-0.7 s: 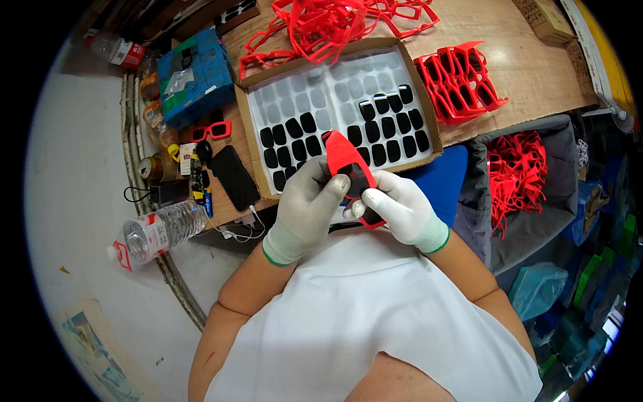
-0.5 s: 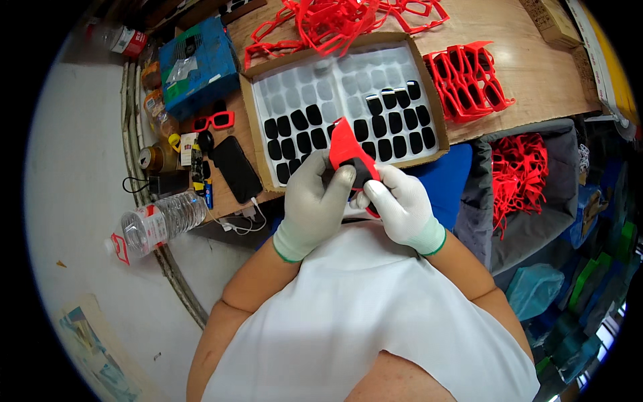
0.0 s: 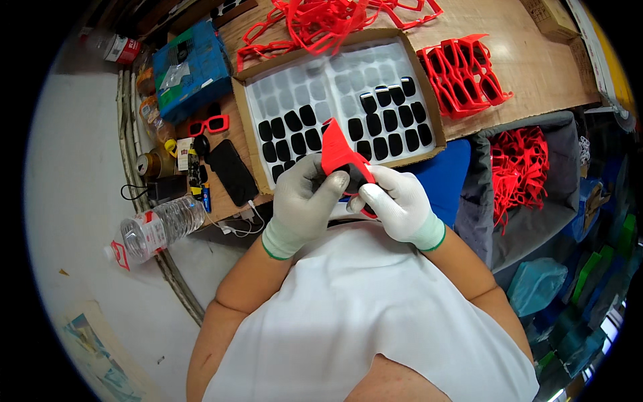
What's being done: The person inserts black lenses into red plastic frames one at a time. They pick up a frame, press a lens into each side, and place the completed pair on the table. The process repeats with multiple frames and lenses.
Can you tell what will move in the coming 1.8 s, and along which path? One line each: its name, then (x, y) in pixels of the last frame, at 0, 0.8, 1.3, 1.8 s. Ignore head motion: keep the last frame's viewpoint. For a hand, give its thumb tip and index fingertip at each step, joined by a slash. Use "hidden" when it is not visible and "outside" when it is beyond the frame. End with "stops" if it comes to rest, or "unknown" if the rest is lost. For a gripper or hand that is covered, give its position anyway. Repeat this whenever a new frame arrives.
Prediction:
red sunglasses frame with black lenses: (350, 165) (331, 177) (323, 187) (336, 167)
left hand: (340, 176)/(347, 168) (321, 207)/(331, 181) (319, 212)/(326, 189) (329, 179)/(330, 174)
right hand: (365, 188)/(352, 182) (344, 211)/(343, 207) (343, 218)/(342, 211) (341, 191)/(349, 202)

